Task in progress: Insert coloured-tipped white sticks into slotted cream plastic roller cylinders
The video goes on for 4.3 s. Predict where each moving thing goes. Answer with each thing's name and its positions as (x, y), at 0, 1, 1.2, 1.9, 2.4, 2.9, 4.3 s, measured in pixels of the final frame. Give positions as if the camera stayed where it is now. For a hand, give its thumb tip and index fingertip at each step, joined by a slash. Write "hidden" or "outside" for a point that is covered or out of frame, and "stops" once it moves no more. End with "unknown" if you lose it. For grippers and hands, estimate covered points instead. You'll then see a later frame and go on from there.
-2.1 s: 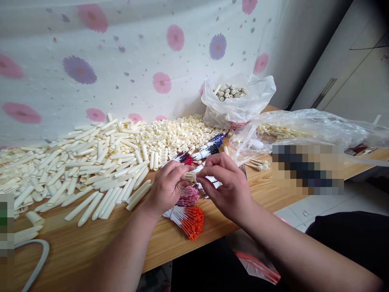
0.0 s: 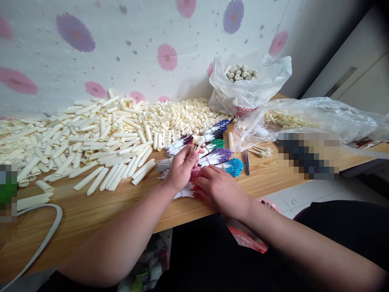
slotted cream plastic cylinder: (197, 144) (176, 170) (181, 167) (216, 167) (206, 152) (205, 154) (209, 163)
orange-tipped white stick: hidden hidden hidden hidden (227, 146) (221, 149) (248, 156)
left hand: (195, 150)/(203, 153) (177, 176)/(186, 171) (183, 175)/(186, 171) (220, 171)/(216, 169) (218, 157)/(214, 162) (218, 155)/(216, 161) (218, 160)/(216, 164)
right hand: (198, 187)/(199, 187) (191, 184)/(192, 183) (195, 182)/(196, 182) (240, 164)/(236, 166) (232, 153)/(228, 149) (228, 150)/(227, 151) (253, 163)/(255, 161)

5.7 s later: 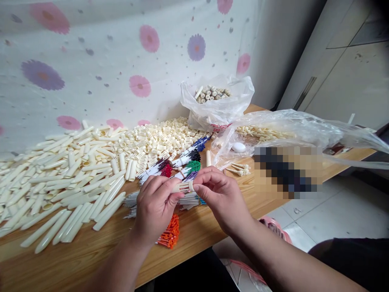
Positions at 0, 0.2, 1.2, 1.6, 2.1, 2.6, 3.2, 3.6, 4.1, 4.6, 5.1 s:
slotted cream plastic cylinder: (185, 187) (185, 186) (189, 188) (199, 196) (198, 196) (185, 188) (176, 191) (176, 200) (176, 206) (178, 208) (182, 205)
light-blue-tipped white stick: hidden hidden hidden hidden hidden (208, 203) (194, 189) (194, 202) (217, 227) (203, 225) (202, 213)
left hand: (183, 192)/(182, 183) (183, 192)/(182, 182) (193, 195)/(191, 195) (194, 200)/(195, 201) (193, 200)/(190, 206) (195, 196)/(192, 198) (191, 197)/(188, 197) (193, 204)/(190, 209) (189, 202)/(189, 207) (189, 202)/(189, 210) (191, 204)/(189, 204)
right hand: (193, 185)/(194, 189) (193, 187)/(193, 190) (210, 195)/(212, 196) (212, 190)/(213, 193) (212, 187)/(212, 189) (222, 186)/(221, 194) (201, 191)/(196, 185) (198, 203)/(193, 203) (240, 239)/(226, 249) (218, 241)/(206, 247) (208, 219)/(203, 220)

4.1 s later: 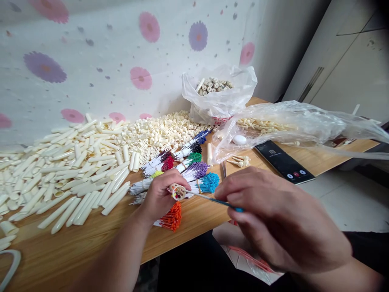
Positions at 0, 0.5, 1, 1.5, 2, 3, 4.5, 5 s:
slotted cream plastic cylinder: (177, 191) (179, 194) (183, 191) (182, 194) (191, 187) (193, 184) (187, 187) (182, 190)
light-blue-tipped white stick: (214, 200) (202, 202) (202, 193) (197, 200) (198, 191) hidden hidden hidden
left hand: (190, 188)/(190, 193) (189, 189)/(189, 195) (192, 190)/(190, 190) (191, 195)/(191, 191) (189, 191)/(197, 180) (192, 185)/(192, 179) (179, 187)/(189, 186) (193, 187)/(194, 191)
right hand: (234, 210)/(222, 218) (215, 215)/(204, 218) (207, 199)/(202, 199) (205, 208)/(197, 207) (206, 188)/(203, 192) (204, 180)/(201, 186) (214, 159)/(212, 162) (203, 179)/(199, 181)

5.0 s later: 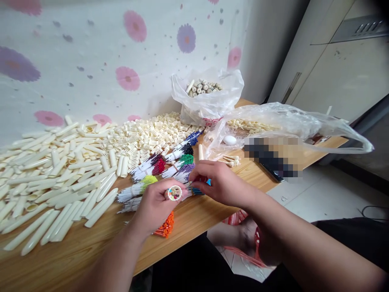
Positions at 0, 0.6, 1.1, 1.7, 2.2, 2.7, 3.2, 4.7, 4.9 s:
slotted cream plastic cylinder: (173, 194) (161, 190) (164, 197) (174, 189) (179, 185) (180, 181) (159, 173) (170, 185) (169, 183)
purple-tipped white stick: (188, 185) (181, 182) (187, 212) (179, 191) hidden hidden hidden hidden hidden
green-tipped white stick: hidden hidden hidden hidden hidden hidden hidden (188, 176) (182, 170)
left hand: (185, 190)/(186, 194) (178, 183)/(180, 183) (178, 184)/(181, 187) (183, 194)/(183, 177) (179, 190)/(183, 177) (179, 185)/(180, 174) (167, 173)/(168, 178) (180, 180)/(181, 179) (183, 183)/(182, 187)
right hand: (195, 182)/(190, 184) (189, 177)/(188, 180) (208, 233)/(189, 249) (190, 191)/(180, 191) (191, 184)/(188, 190) (192, 179)/(186, 185) (194, 160)/(191, 163) (196, 170)/(197, 174) (191, 176)/(187, 175)

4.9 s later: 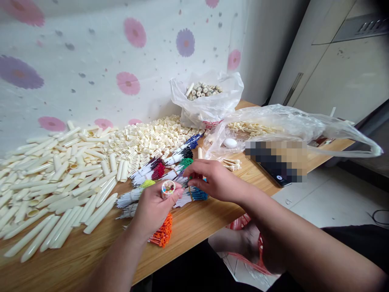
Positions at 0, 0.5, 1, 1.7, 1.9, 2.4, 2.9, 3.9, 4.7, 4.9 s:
slotted cream plastic cylinder: (168, 189) (158, 189) (162, 198) (170, 201) (170, 198) (173, 192) (174, 189) (156, 177) (171, 150) (173, 151)
green-tipped white stick: (180, 176) (183, 186) (195, 202) (171, 211) (175, 204) (177, 196) hidden hidden hidden hidden
left hand: (181, 189)/(181, 193) (179, 191)/(179, 198) (174, 187)/(177, 193) (178, 194)/(177, 204) (175, 191)/(177, 197) (182, 197)/(179, 184) (176, 194)/(181, 182) (166, 175)/(163, 177) (174, 155)/(170, 160) (174, 155)/(170, 161)
right hand: (189, 182)/(185, 181) (185, 187)/(185, 184) (221, 207)/(208, 222) (185, 219)/(174, 225) (183, 210)/(176, 212) (186, 192)/(182, 196) (187, 190)/(182, 194) (201, 148)/(197, 150) (182, 154)/(182, 152) (189, 149)/(185, 150)

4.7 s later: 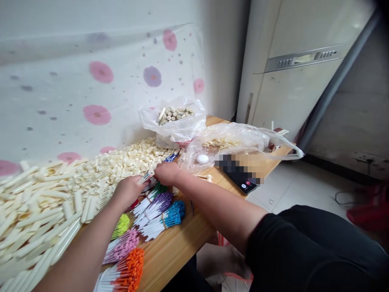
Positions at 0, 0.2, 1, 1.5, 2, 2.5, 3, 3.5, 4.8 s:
slotted cream plastic cylinder: (146, 176) (149, 177) (148, 178) (155, 174) (154, 172) (155, 171) (156, 174) (152, 197) (146, 221)
black-tipped white stick: hidden hidden hidden hidden hidden hidden (165, 168) (165, 195) (174, 224)
left hand: (150, 181)/(147, 186) (150, 181)/(147, 187) (151, 182)/(147, 189) (156, 181)/(155, 181) (157, 179)/(155, 181) (159, 176)/(157, 174) (158, 181)/(156, 181) (164, 199)/(163, 206) (157, 209)/(159, 214)
right hand: (159, 179)/(159, 176) (164, 173)/(161, 173) (164, 176)/(164, 170) (163, 176)/(164, 170) (162, 171)/(164, 167) (160, 176)/(162, 170) (168, 165)/(169, 167) (169, 193)/(166, 193) (196, 228)/(176, 233)

